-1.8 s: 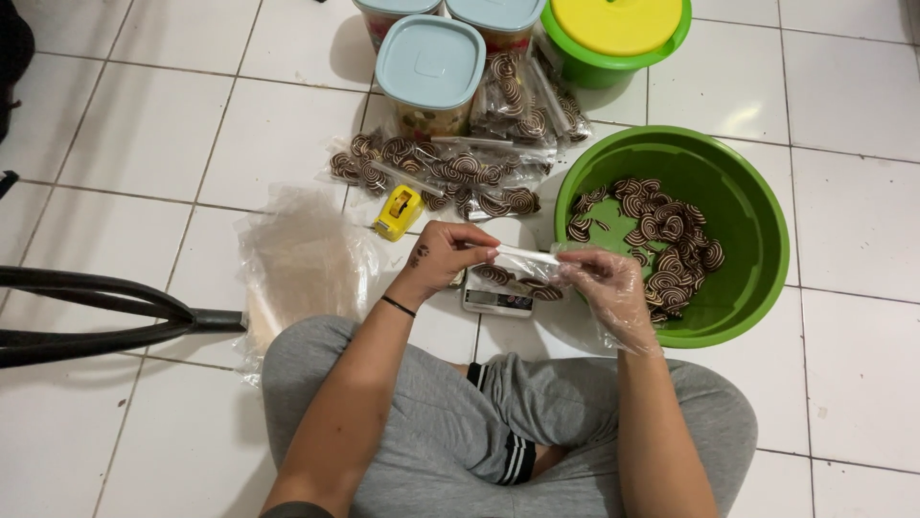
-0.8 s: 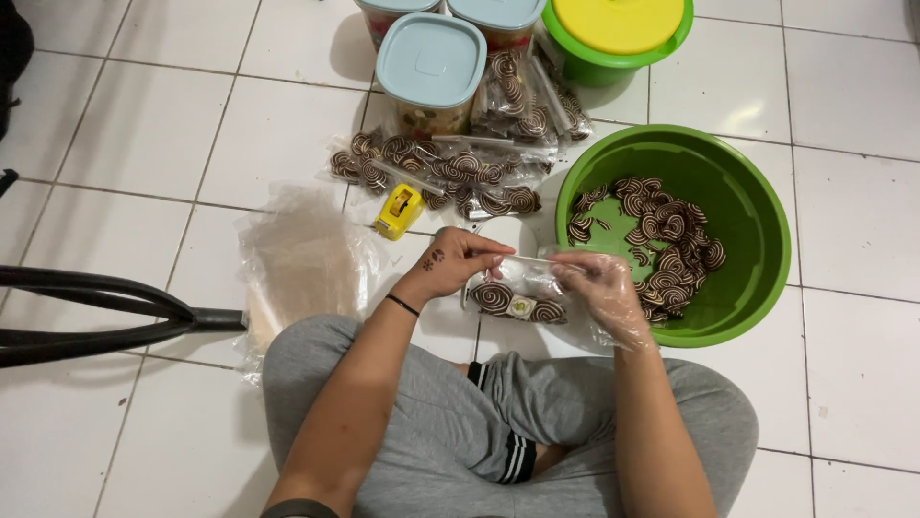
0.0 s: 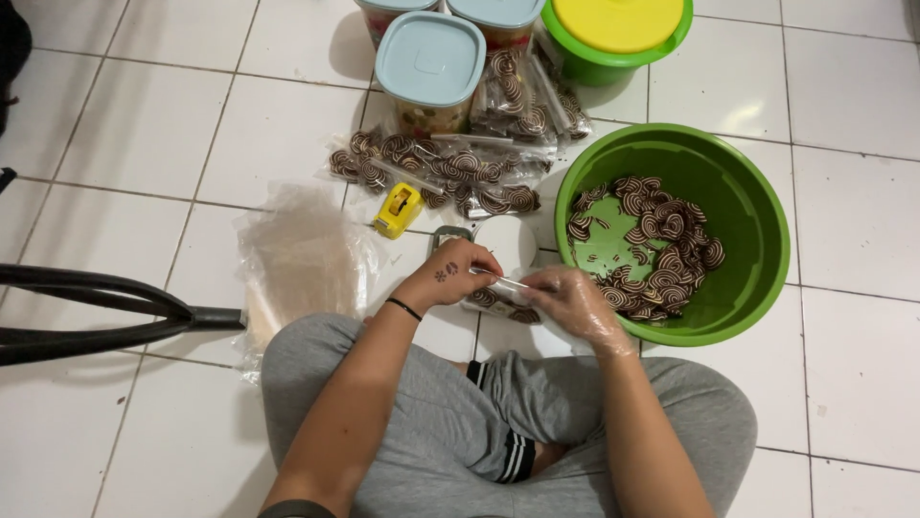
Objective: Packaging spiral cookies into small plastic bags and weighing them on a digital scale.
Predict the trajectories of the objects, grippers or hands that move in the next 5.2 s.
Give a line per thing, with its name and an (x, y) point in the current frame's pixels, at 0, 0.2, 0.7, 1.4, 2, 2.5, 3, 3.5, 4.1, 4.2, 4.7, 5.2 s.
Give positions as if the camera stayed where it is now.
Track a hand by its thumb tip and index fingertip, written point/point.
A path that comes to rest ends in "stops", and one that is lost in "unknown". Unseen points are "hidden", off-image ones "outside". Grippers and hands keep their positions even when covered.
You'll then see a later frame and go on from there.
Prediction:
small clear bag of spiral cookies: (506, 299) (495, 303) (442, 291) (409, 188) (404, 198) (404, 199) (405, 199) (407, 199) (414, 176) (425, 171) (474, 292) (498, 303)
left hand: (490, 282)/(497, 278) (483, 281)/(487, 277) (413, 258)/(414, 246) (394, 210)/(390, 212) (384, 210)/(388, 213) (376, 213)/(378, 217) (376, 215)/(373, 217) (376, 220)/(372, 221) (375, 220)/(374, 219) (373, 216)/(369, 214) (453, 281)/(463, 227) (484, 290)/(491, 253)
right hand: (527, 299)/(524, 291) (514, 300)/(510, 292) (466, 291)/(461, 282) (407, 194)/(405, 188) (411, 208)/(389, 188) (408, 209)/(389, 189) (411, 208)/(391, 189) (413, 208)/(393, 192) (422, 178)/(402, 158) (438, 179)/(429, 154) (494, 288)/(488, 278) (515, 297)/(516, 288)

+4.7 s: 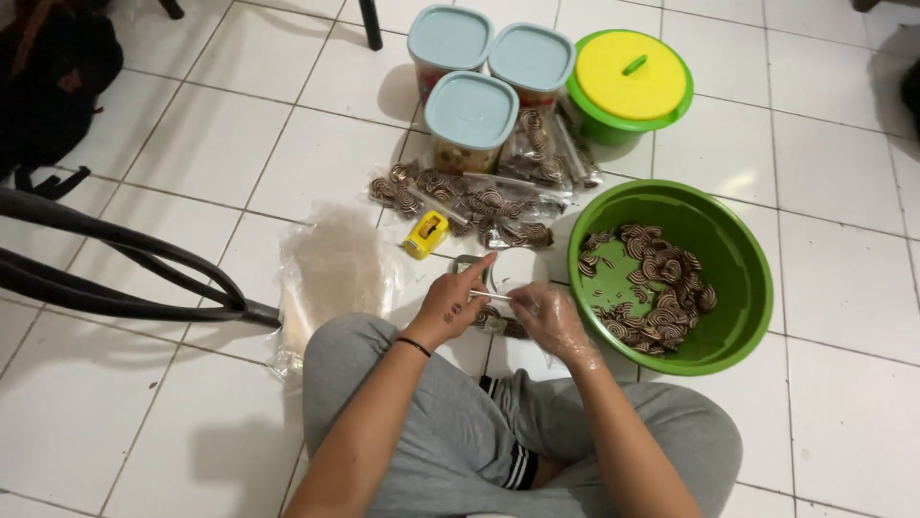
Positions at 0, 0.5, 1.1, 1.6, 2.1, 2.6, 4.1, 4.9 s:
small clear bag of spiral cookies: (497, 314) (516, 328) (517, 330) (523, 323) (524, 327) (526, 318) (533, 319) (535, 319)
left hand: (480, 301)/(493, 253) (504, 315)/(511, 282) (506, 307)/(512, 285) (499, 291)/(502, 288) (510, 303)/(511, 297) (515, 300)/(516, 296) (522, 297)/(519, 306) (525, 306)/(525, 303)
right hand: (515, 312)/(510, 303) (532, 323)/(533, 316) (532, 318)/(534, 315) (537, 313)/(538, 311) (538, 314)/(541, 309) (539, 302)/(538, 294) (536, 298)/(530, 291) (533, 309)/(531, 303)

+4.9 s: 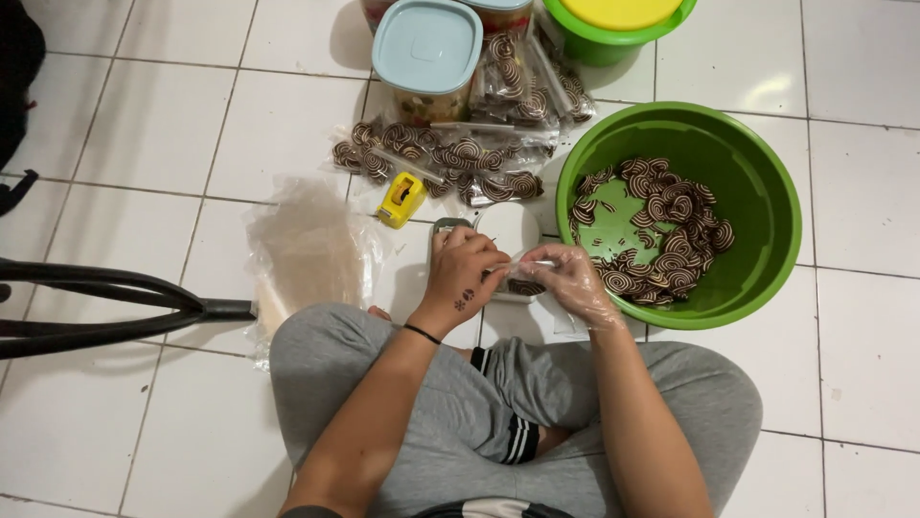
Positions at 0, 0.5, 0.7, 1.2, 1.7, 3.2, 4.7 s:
small clear bag of spiral cookies: (520, 282) (514, 284) (512, 290) (513, 286) (512, 286) (503, 279) (551, 63)
left hand: (507, 268)/(507, 265) (496, 279)/(497, 284) (497, 282)/(499, 289) (499, 276)/(502, 283) (498, 276)/(500, 279) (480, 267)/(482, 274) (515, 243)/(514, 236)
right hand: (518, 271)/(516, 263) (518, 281)/(515, 273) (516, 288)/(513, 281) (517, 283)/(513, 276) (512, 285)/(511, 279) (513, 278)/(510, 266) (554, 39)/(563, 41)

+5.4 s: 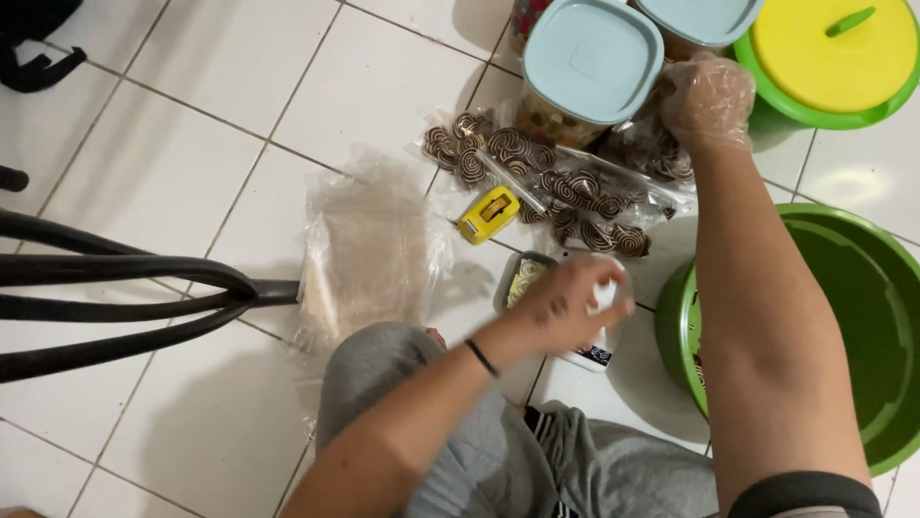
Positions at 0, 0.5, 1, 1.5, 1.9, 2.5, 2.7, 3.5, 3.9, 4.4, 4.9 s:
small clear bag of spiral cookies: (664, 118) (670, 104) (691, 100) (682, 118) stops
empty clear plastic bag: hidden hidden hidden hidden hidden hidden hidden (376, 267) (390, 263) (538, 322) (613, 384)
left hand: (629, 309)/(619, 295) (574, 215)/(568, 208) (571, 213)/(565, 208) (552, 201)/(548, 196) (416, 228)/(406, 218) (356, 271)/(329, 258) (370, 282)/(347, 262) (346, 285)/(330, 264) (338, 279)/(346, 282) (385, 272)/(376, 258) (582, 331)/(588, 334)
right hand: (684, 89)/(669, 72) (701, 62)/(696, 50) (685, 131)/(701, 93) (537, 252)/(530, 227) (404, 315)/(394, 264) (398, 280)/(394, 272) (386, 280)/(401, 268) (399, 278)/(413, 258) (431, 255)/(431, 264) (574, 314)/(577, 290) (671, 399)/(673, 372)

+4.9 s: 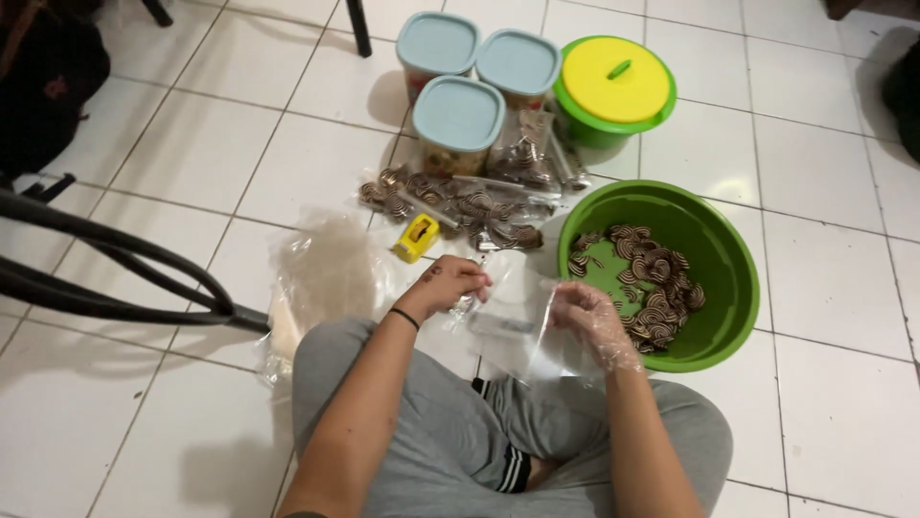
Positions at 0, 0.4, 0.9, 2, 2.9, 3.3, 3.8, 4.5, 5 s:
empty clear plastic bag: (513, 314) (506, 293) (513, 299) (513, 294) (504, 290) (508, 300) (512, 308) (518, 330) (528, 326)
left hand: (482, 280)/(489, 283) (465, 262)/(470, 266) (470, 259)/(471, 273) (468, 246)/(464, 274) (479, 267)/(475, 282) (498, 278)/(494, 292) (511, 289)/(504, 301) (535, 302)/(503, 316) (526, 306)/(504, 317)
right hand: (553, 311)/(550, 293) (545, 308)/(547, 296) (558, 289)/(558, 292) (560, 284)/(557, 294) (519, 309)/(531, 288) (514, 318)/(524, 297) (512, 321)/(517, 300) (508, 325)/(511, 324) (541, 310)/(537, 308)

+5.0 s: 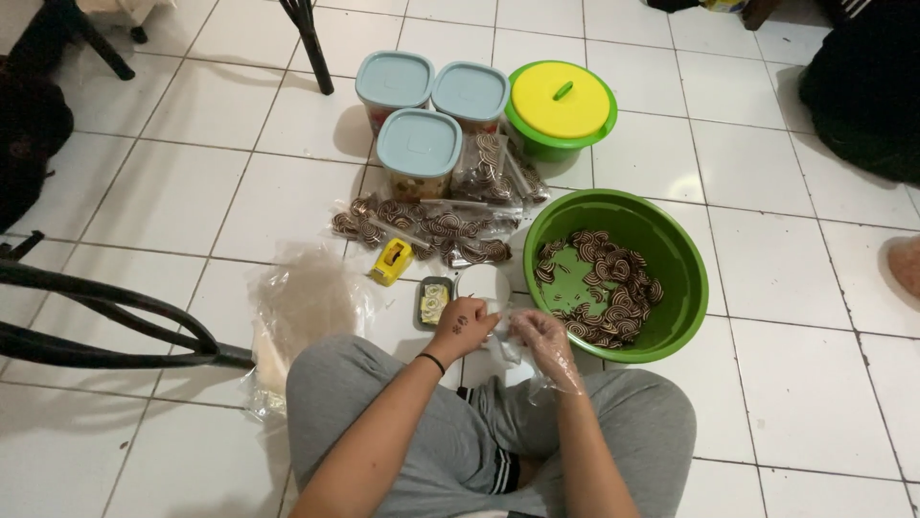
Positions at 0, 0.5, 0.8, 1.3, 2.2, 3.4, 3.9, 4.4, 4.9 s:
empty clear plastic bag: (502, 337) (499, 319) (495, 301) (492, 296) (498, 301) (489, 287) (484, 298) (495, 308) (503, 304)
left hand: (498, 319)/(477, 331) (487, 307)/(475, 324) (491, 324)/(483, 333) (490, 320)/(484, 336) (505, 329)/(497, 338) (441, 270)/(450, 278) (457, 279)/(462, 286) (452, 284)/(463, 286) (453, 287)/(463, 289)
right hand: (512, 321)/(508, 319) (497, 335)/(496, 319) (500, 321)/(517, 289) (511, 306)/(521, 287) (506, 279)/(490, 284) (585, 284)/(570, 276) (527, 307)/(544, 298) (556, 345)/(578, 323) (575, 318)/(573, 305)

